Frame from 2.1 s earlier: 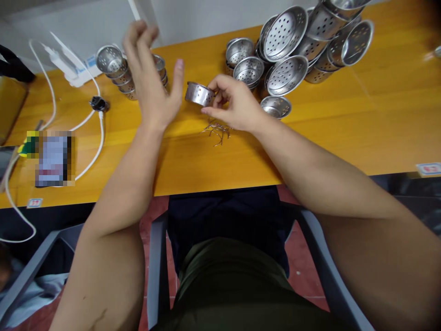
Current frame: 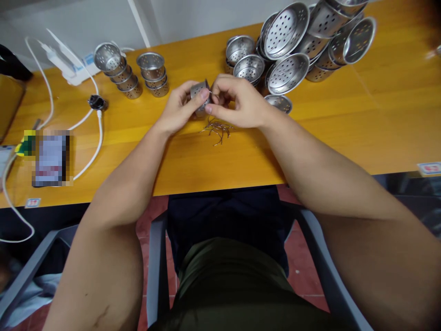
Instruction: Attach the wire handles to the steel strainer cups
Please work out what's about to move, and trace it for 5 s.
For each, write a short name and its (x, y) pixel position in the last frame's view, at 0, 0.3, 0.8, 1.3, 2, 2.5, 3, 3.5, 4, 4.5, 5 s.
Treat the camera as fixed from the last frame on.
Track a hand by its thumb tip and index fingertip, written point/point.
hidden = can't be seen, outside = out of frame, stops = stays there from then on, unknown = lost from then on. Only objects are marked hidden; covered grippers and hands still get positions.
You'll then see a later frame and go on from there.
perforated steel strainer cup: (201, 97) (203, 105) (200, 94) (201, 93) (199, 93) (169, 63) (143, 49) (147, 55) stops
perforated steel strainer cup: (249, 69) (249, 69) (249, 69) (249, 69) (249, 69) (249, 69) (249, 69) (249, 69) (239, 74) (234, 80) (231, 80)
curved wire handle: (212, 97) (212, 97) (211, 101) (212, 100) (218, 79) (215, 107) (208, 121) (210, 119) hidden hidden hidden
left hand: (207, 93)/(205, 96) (209, 96)/(207, 101) (212, 107)/(207, 89) (210, 111)/(205, 83) (205, 102)/(202, 86) (230, 91)/(212, 38) (258, 96)/(237, 14) (249, 102)/(232, 20) (199, 91)/(193, 51) (205, 96)/(197, 68) (203, 99)/(201, 74)
right hand: (197, 114)/(216, 105) (198, 103)/(215, 100) (197, 103)/(212, 102) (199, 99)/(215, 105) (210, 72)/(224, 88) (199, 102)/(214, 105) (197, 120)/(207, 117) (196, 122)/(209, 115) (217, 102)/(224, 76) (219, 101)/(229, 97) (219, 92)/(234, 93)

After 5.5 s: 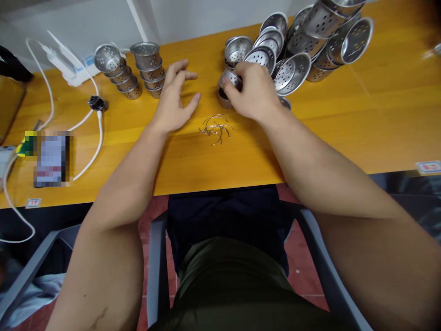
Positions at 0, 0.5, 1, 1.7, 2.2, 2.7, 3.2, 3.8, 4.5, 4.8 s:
perforated steel strainer cup: (229, 83) (203, 90) (198, 85) (205, 89) (205, 93) (210, 98) (200, 96) (183, 90) (175, 80) (174, 76)
curved wire handle: hidden hidden (200, 85) (205, 91) (206, 91) (214, 96) (222, 87) (213, 107) stops
left hand: (204, 102)/(196, 80) (210, 113)/(202, 69) (205, 106)/(198, 63) (212, 111)/(213, 75) (211, 116)/(212, 78) (215, 122)/(214, 84) (205, 118)/(196, 88) (187, 101)/(180, 81) (192, 108)/(189, 99) (189, 100)/(182, 97)
right hand: (215, 82)/(234, 88) (197, 106)/(213, 102) (202, 96)/(209, 86) (197, 106)/(206, 99) (200, 90)/(211, 94) (204, 86)/(212, 89) (212, 66)/(224, 62) (196, 103)/(210, 102) (195, 107)/(209, 104) (196, 111)/(210, 108)

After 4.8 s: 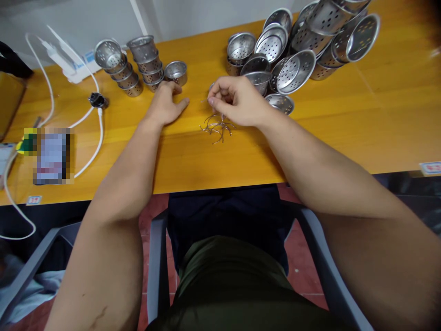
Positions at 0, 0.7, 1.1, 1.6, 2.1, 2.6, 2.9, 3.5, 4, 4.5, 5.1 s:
perforated steel strainer cup: (220, 91) (220, 91) (220, 91) (218, 92) (207, 86) (212, 95) (217, 97) (217, 98) (216, 96) (215, 97) (193, 79)
curved wire handle: (214, 107) (212, 116) hidden hidden hidden hidden hidden hidden hidden hidden hidden
curved wire handle: hidden hidden hidden hidden (206, 87) (214, 96) (218, 95) (221, 93) (222, 94) (225, 98) (224, 101)
left hand: (190, 97)/(183, 95) (212, 129)/(216, 116) (205, 120)/(211, 120) (207, 111)/(210, 98) (213, 106)/(215, 74) (212, 115)/(221, 81) (215, 117)/(222, 85) (219, 119)/(219, 90) (216, 117)/(219, 88) (217, 117)/(214, 91) (199, 95)/(195, 61)
right hand: (198, 108)/(211, 106) (211, 119)/(215, 115) (223, 78)/(231, 78) (206, 110)/(221, 107) (199, 116)/(207, 107) (205, 99)/(213, 88) (210, 93)/(216, 88) (207, 85)/(218, 87) (205, 84)/(219, 84) (210, 86)/(222, 81) (203, 92)/(216, 93)

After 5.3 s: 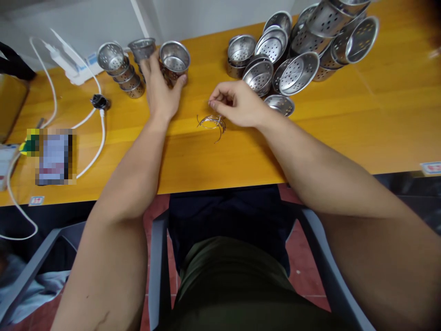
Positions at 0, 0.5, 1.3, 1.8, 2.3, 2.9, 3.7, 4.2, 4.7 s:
perforated steel strainer cup: (176, 79) (176, 82) (178, 84) (176, 84) (179, 86) (183, 84) (180, 75) (178, 68) (178, 68)
perforated steel strainer cup: (174, 60) (178, 69) (184, 72) (182, 70) (178, 69) (178, 71) (174, 70) (174, 53) (174, 53)
perforated steel strainer cup: (258, 75) (258, 75) (258, 75) (258, 75) (258, 75) (258, 75) (258, 75) (250, 78) (224, 74)
curved wire handle: (216, 110) (212, 112) (209, 111) (205, 110) (205, 110) (205, 111) (213, 117) hidden hidden
left hand: (182, 77)/(168, 44) (220, 124)/(219, 83) (190, 82)/(173, 73) (189, 83)/(173, 70) (178, 77)/(161, 71) (186, 93)/(178, 55) (193, 89)/(183, 90) (194, 97)/(188, 92) (213, 115)/(213, 77)
right hand: (198, 109)/(212, 107) (199, 115)/(209, 112) (198, 116)/(209, 112) (197, 117)/(210, 113) (199, 116)/(209, 113) (199, 118)/(209, 115) (205, 120)/(211, 116) (238, 84)/(232, 80) (230, 75)/(221, 83)

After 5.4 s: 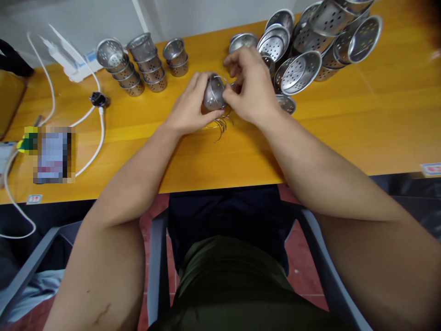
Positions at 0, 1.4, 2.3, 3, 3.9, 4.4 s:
perforated steel strainer cup: (214, 94) (185, 81) (74, 29) (104, 48) stops
perforated steel strainer cup: (233, 98) (233, 98) (233, 98) (233, 96) (229, 99) (210, 95)
curved wire handle: (216, 92) (222, 98) (220, 113) hidden hidden hidden
left hand: (221, 116)/(223, 82) (198, 94)/(184, 71) (211, 105)/(183, 107) (162, 65)/(143, 82) (233, 92)/(216, 71) (214, 123)/(213, 79)
right hand: (219, 93)/(213, 74) (208, 93)/(217, 94) (204, 106)/(218, 104) (214, 95)/(220, 89) (216, 103)/(224, 96) (203, 113)/(202, 103)

